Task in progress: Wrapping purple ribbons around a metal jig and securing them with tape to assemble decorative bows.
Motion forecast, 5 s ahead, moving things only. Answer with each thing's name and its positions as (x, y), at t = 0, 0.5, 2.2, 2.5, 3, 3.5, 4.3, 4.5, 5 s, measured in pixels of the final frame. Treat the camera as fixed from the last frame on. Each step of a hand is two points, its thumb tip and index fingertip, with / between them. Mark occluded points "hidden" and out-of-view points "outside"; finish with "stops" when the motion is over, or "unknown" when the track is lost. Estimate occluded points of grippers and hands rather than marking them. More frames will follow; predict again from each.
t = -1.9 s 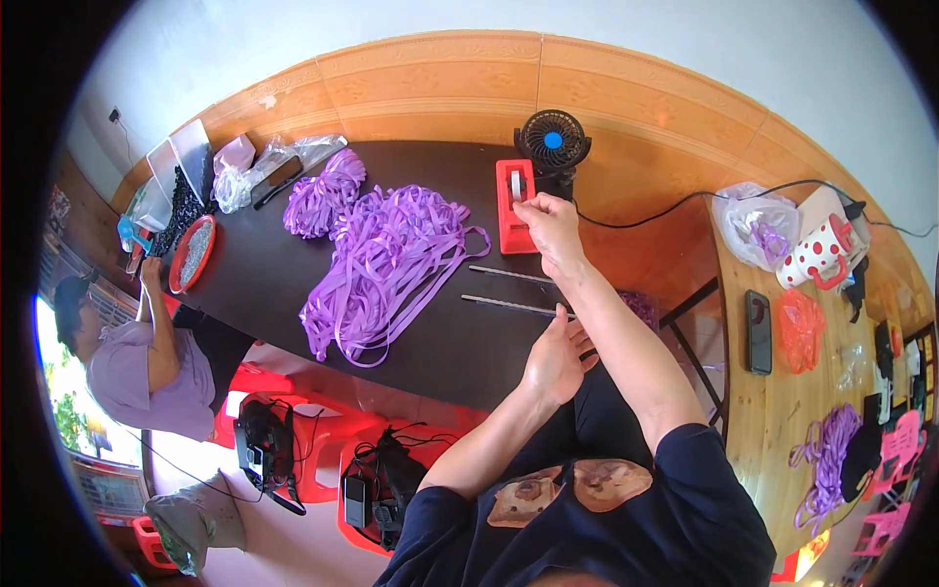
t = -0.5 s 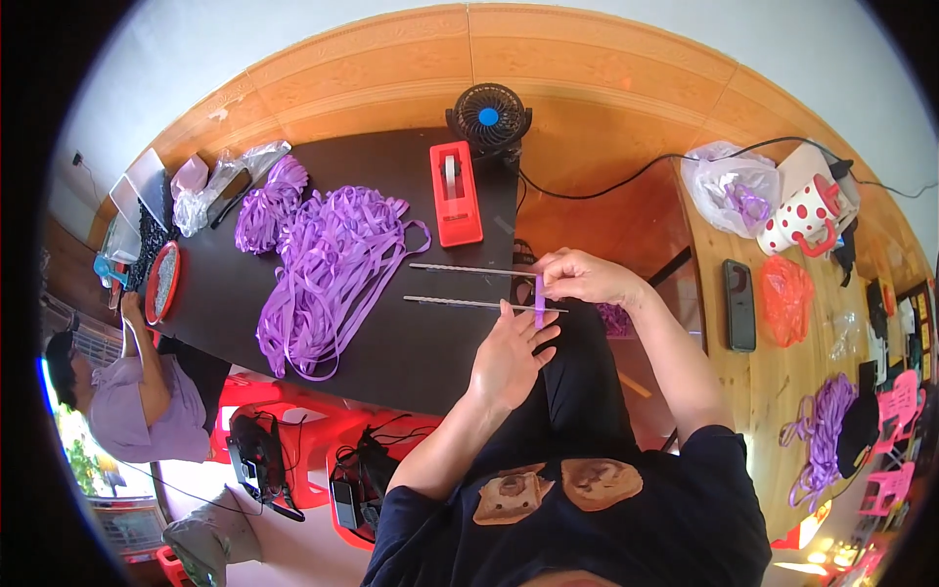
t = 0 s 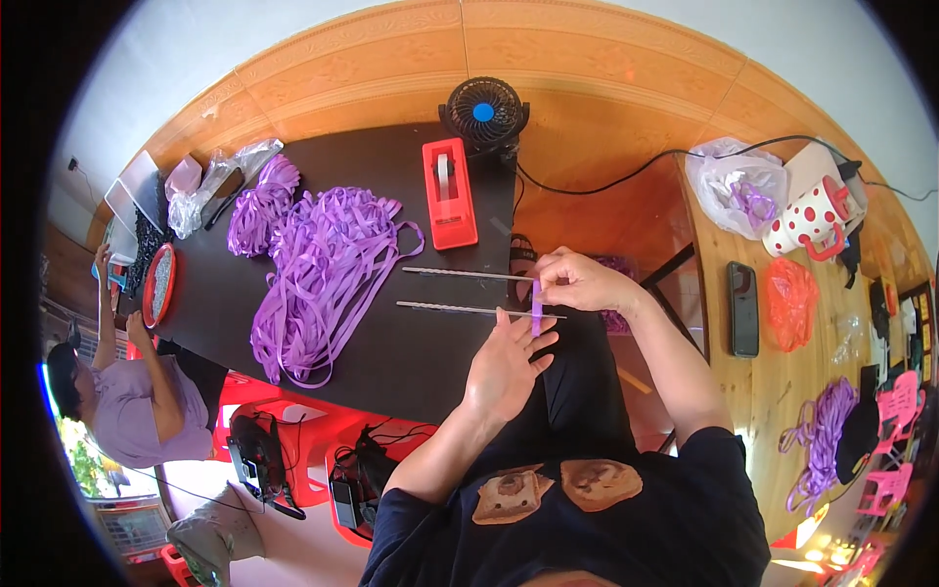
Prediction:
right hand: (540, 303)/(555, 302) (539, 303)/(553, 301) (542, 306)/(531, 268) (529, 303)/(517, 267) (544, 304)/(530, 267) (556, 277)/(529, 261) (542, 300)/(521, 255) (530, 309)/(514, 265) (561, 291)/(541, 263)

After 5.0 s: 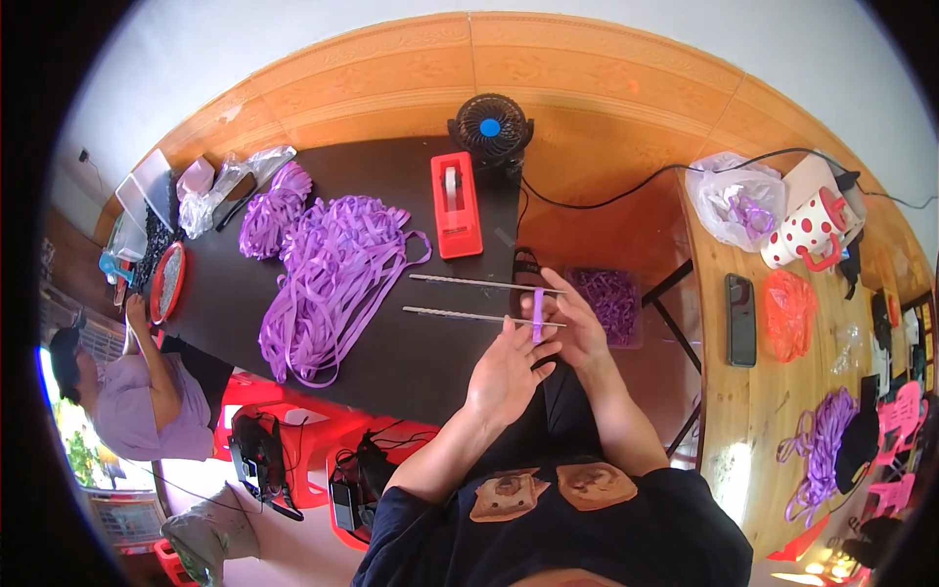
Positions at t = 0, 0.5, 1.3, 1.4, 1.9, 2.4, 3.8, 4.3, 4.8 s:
purple ribbon: (537, 314) (602, 318) hidden hidden hidden hidden hidden hidden hidden
purple ribbon: hidden hidden (370, 214) (338, 199) (439, 374) (550, 395) (542, 311) (541, 355) (534, 371)
left hand: (503, 321)/(546, 323) (500, 390)/(521, 393) (373, 185)/(383, 187) (320, 146)/(341, 139) (522, 371)/(535, 354) (546, 389)/(559, 366) (541, 327)/(542, 320) (540, 428)/(543, 422) (531, 447)/(536, 440)
right hand: (563, 301)/(545, 274) (611, 293)/(599, 264) (616, 321)/(613, 308) (608, 320)/(605, 306) (549, 392)/(571, 302) (596, 362)/(595, 353) (534, 301)/(530, 295) (520, 384)/(519, 381) (526, 430)/(526, 431)

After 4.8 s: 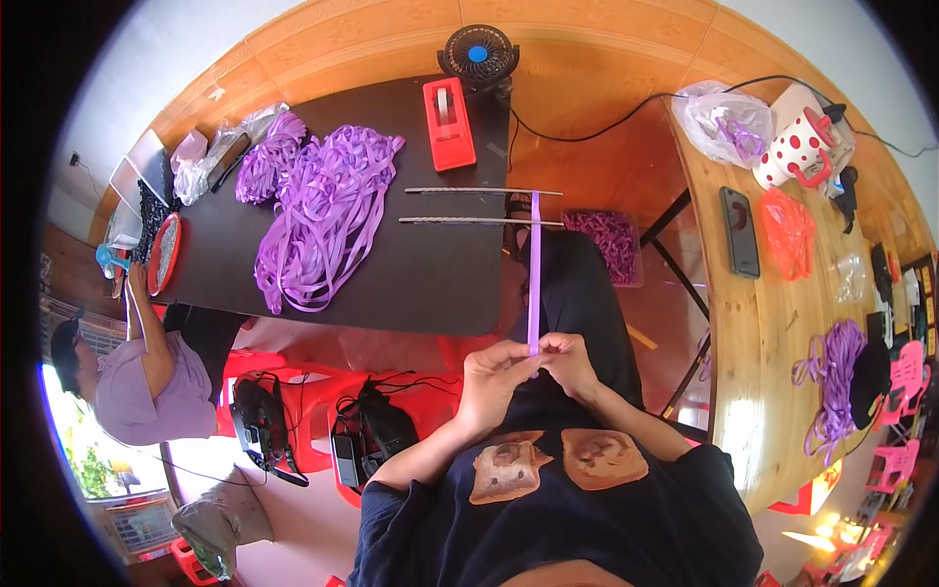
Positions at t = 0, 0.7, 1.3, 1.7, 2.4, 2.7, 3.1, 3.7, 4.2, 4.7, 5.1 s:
purple ribbon: (534, 286) (532, 294) (536, 292) (536, 295) (541, 173) (538, 180) (539, 238) (535, 254) (535, 255) (534, 262) (533, 263)
left hand: (536, 362)/(541, 353) (532, 350)/(528, 342) (534, 360)/(537, 353) (536, 364)/(541, 355) (549, 303)/(559, 303) (545, 259)/(549, 249) (536, 226)/(527, 204) (536, 278)/(543, 277) (537, 291)/(544, 286) (533, 309)/(534, 308) (534, 312)/(535, 311)
right hand: (530, 356)/(530, 357) (524, 395)/(524, 392) (547, 285)/(539, 268) (542, 309)/(535, 291) (548, 147)/(540, 146) (531, 153)/(528, 157) (532, 222)/(527, 225) (539, 321)/(533, 325) (551, 333)/(548, 315) (539, 352)/(535, 331) (540, 353)/(533, 331)

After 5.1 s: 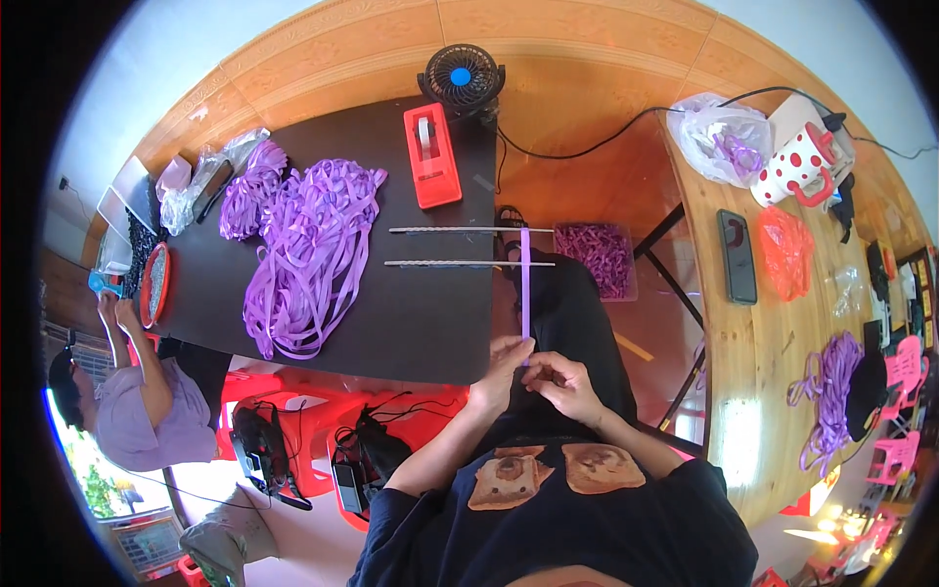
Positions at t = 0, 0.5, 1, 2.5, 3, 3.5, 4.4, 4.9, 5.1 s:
purple ribbon: (525, 293) (526, 292) (526, 291) (524, 251) (522, 247) (525, 253) (530, 257) (534, 270) (534, 270)
left hand: (527, 345)/(528, 343) (528, 354)/(528, 351) (534, 363)/(537, 361) (523, 267)/(528, 255) (521, 265)/(530, 260) (494, 262)/(527, 266) (481, 253)/(541, 266) (488, 252)/(544, 261) (488, 253)/(541, 255)
right hand: (534, 384)/(527, 364) (543, 338)/(533, 322) (531, 325)/(526, 311) (544, 278)/(534, 264) (530, 280)/(524, 282) (528, 278)/(522, 286) (435, 161)/(442, 171) (435, 159)/(438, 165) (442, 180)/(444, 188)

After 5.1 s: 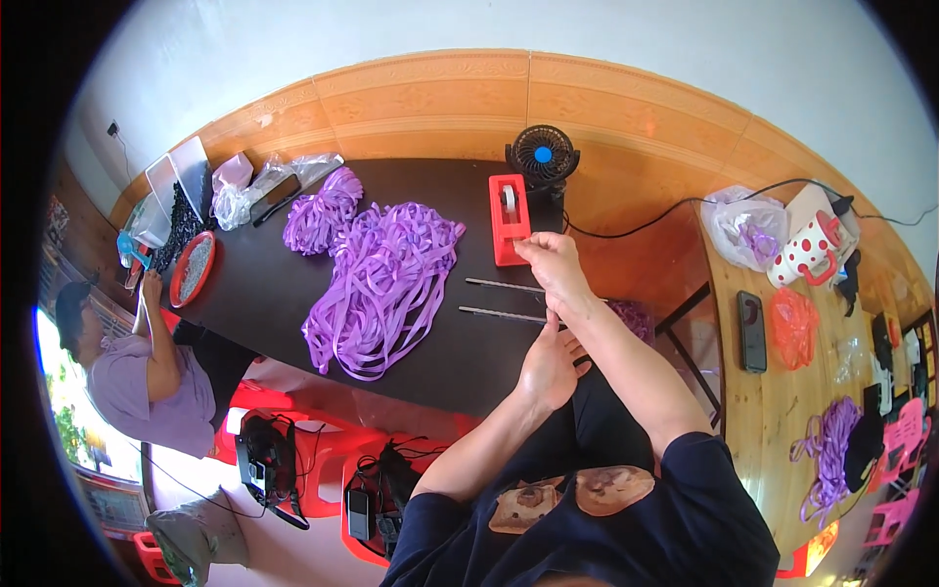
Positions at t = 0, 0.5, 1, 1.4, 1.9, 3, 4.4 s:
piece of clear tape: (515, 238) (532, 268) (585, 309) (582, 315) hidden hidden hidden
right hand: (517, 245)/(517, 252) (537, 267)/(538, 269) (591, 313)/(598, 317) (584, 321)/(594, 320) (579, 324)/(590, 323) (589, 324)/(583, 324) (617, 290)/(574, 283)

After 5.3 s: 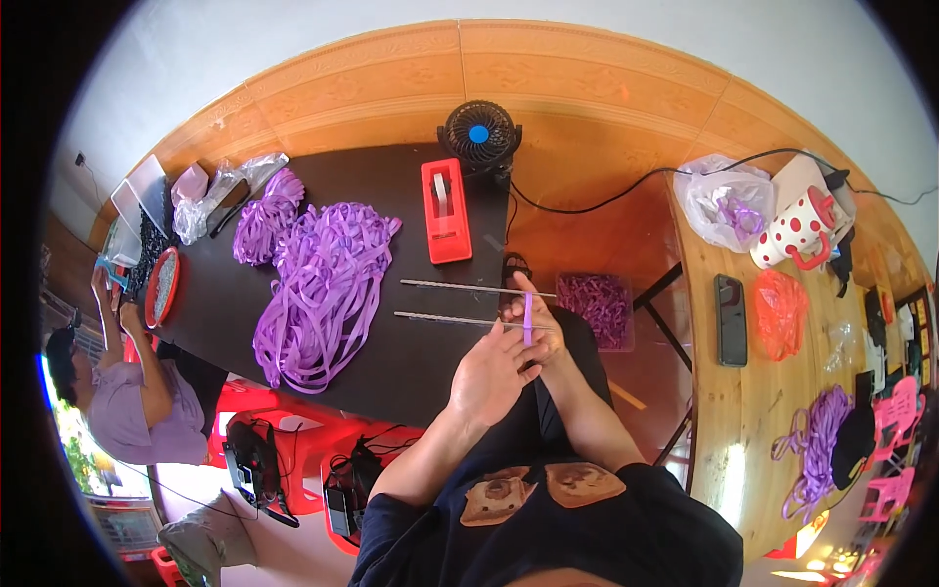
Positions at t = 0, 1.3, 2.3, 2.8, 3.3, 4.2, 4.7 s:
purple ribbon: hidden hidden (279, 216) (441, 346) (538, 349) (556, 386) (571, 386)
left hand: (494, 324)/(537, 329) (386, 276)/(376, 276) (263, 185)/(270, 172) (429, 360)/(431, 337) (357, 302)/(356, 274) (537, 393)/(546, 364) (559, 401)/(565, 385)
right hand: (528, 310)/(516, 276) (615, 283)/(617, 275) (532, 334)/(523, 330) (492, 357)/(480, 352) (698, 368)/(666, 361) (562, 397)/(546, 358) (578, 394)/(569, 387)

